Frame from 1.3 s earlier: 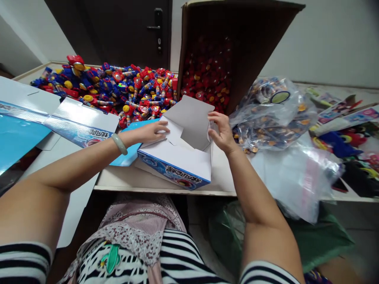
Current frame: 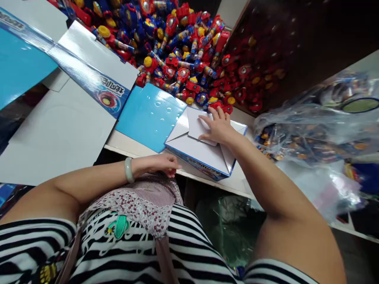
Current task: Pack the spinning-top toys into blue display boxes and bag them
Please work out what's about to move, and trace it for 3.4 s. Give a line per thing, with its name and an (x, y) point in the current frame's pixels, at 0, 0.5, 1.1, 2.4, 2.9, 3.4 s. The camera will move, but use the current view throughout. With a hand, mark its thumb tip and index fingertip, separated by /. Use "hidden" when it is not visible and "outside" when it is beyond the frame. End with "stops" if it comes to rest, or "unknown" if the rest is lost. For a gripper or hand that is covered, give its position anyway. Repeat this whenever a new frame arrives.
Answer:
blue display box with white lid: (203, 144) (207, 143) (202, 137) hidden (197, 130) (196, 135)
left hand: (186, 165)/(175, 165) (173, 144)/(174, 143) (177, 144)/(185, 124) unknown
right hand: (198, 136)/(199, 116) (207, 128)/(211, 106) (202, 129)/(215, 100) unknown

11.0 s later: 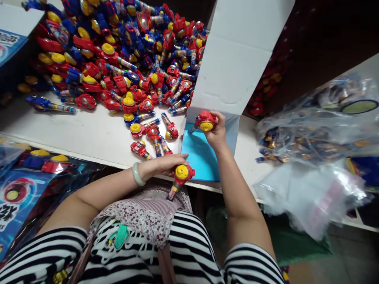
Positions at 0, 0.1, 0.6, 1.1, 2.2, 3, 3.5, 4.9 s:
red spinning-top toy: (204, 122) (203, 121) (196, 122) (197, 116) stops
red spinning-top toy: (181, 175) (180, 174) (176, 164) (208, 136) (195, 130) stops
red spinning-top toy: (170, 127) (170, 127) (170, 127) (170, 127) (207, 151) (192, 156) (187, 141) (187, 141)
red spinning-top toy: (166, 148) (166, 148) (166, 148) (166, 148) hidden (159, 135) (205, 180) (182, 158)
left hand: (189, 163)/(188, 157) (188, 161)/(186, 153) (180, 150)/(184, 145) (163, 123)/(173, 115) (179, 154)/(185, 148) (161, 140)/(163, 136) (182, 178)/(185, 170) (135, 118)/(127, 117)
right hand: (198, 126)/(208, 112) (199, 125)/(208, 111) (195, 129)/(202, 112) (197, 138)/(217, 126) (196, 157)/(221, 137) (192, 159)/(194, 144) (197, 181)/(225, 161) (201, 153)/(199, 144)

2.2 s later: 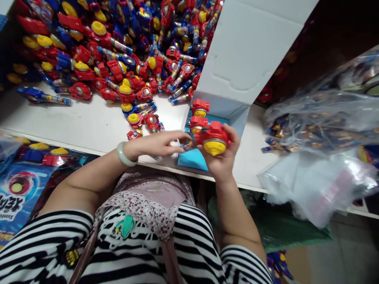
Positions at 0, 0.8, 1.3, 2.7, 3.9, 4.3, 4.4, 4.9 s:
red spinning-top toy: (212, 140) (195, 146) (191, 131) stops
red spinning-top toy: hidden (159, 125) (210, 172) (185, 150) stops
blue spinning-top toy: (132, 108) (132, 108) (132, 108) (135, 105) (218, 68) (242, 113) (234, 109) (225, 105)
blue spinning-top toy: (39, 95) (39, 95) (39, 95) (39, 95) (33, 87) (49, 51) (106, 53) (204, 82)
left hand: (181, 144)/(187, 139) (162, 131)/(164, 126) (185, 170)/(188, 162) (134, 109)/(126, 107) (67, 84)/(55, 84) (92, 77)/(83, 77) (115, 85)/(107, 81) (193, 111)/(191, 106)
right hand: (200, 147)/(228, 124) (195, 150)/(197, 134) (201, 172)/(232, 151) (205, 143)/(203, 134) (197, 88)/(222, 51) (225, 113)/(261, 97) (218, 111)/(247, 97) (214, 108)/(236, 95)

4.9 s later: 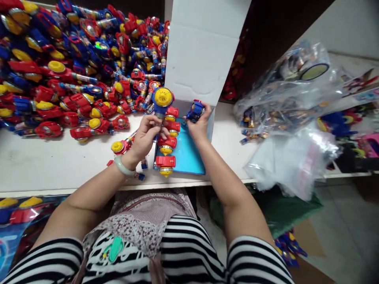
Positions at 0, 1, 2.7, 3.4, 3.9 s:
blue spinning-top toy: (195, 112) (190, 112) (189, 120) (192, 119) (192, 120)
blue spinning-top toy: (162, 103) (165, 104) hidden (211, 118) (213, 118)
left hand: (162, 128)/(159, 123) (161, 128)/(160, 124) (180, 124)/(185, 112) (188, 121)/(197, 116) (189, 121)/(197, 116)
right hand: (185, 117)/(201, 102) (181, 117)/(189, 100) unknown

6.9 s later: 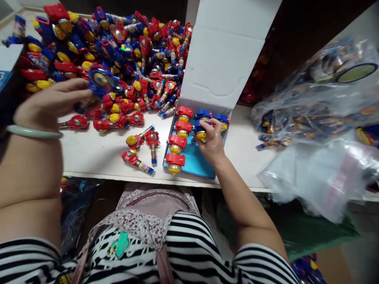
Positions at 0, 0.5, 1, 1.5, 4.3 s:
blue spinning-top toy: (102, 82) (204, 115) (240, 128) (222, 138) (215, 133)
left hand: (103, 96)/(107, 96) (195, 122)/(190, 125) (222, 120)/(213, 143) (200, 135)/(206, 129) (94, 77)/(98, 76)
right hand: (197, 135)/(201, 121) (204, 135)/(230, 101) (228, 133)/(274, 95) (213, 138)/(222, 127) (202, 154)/(211, 143)

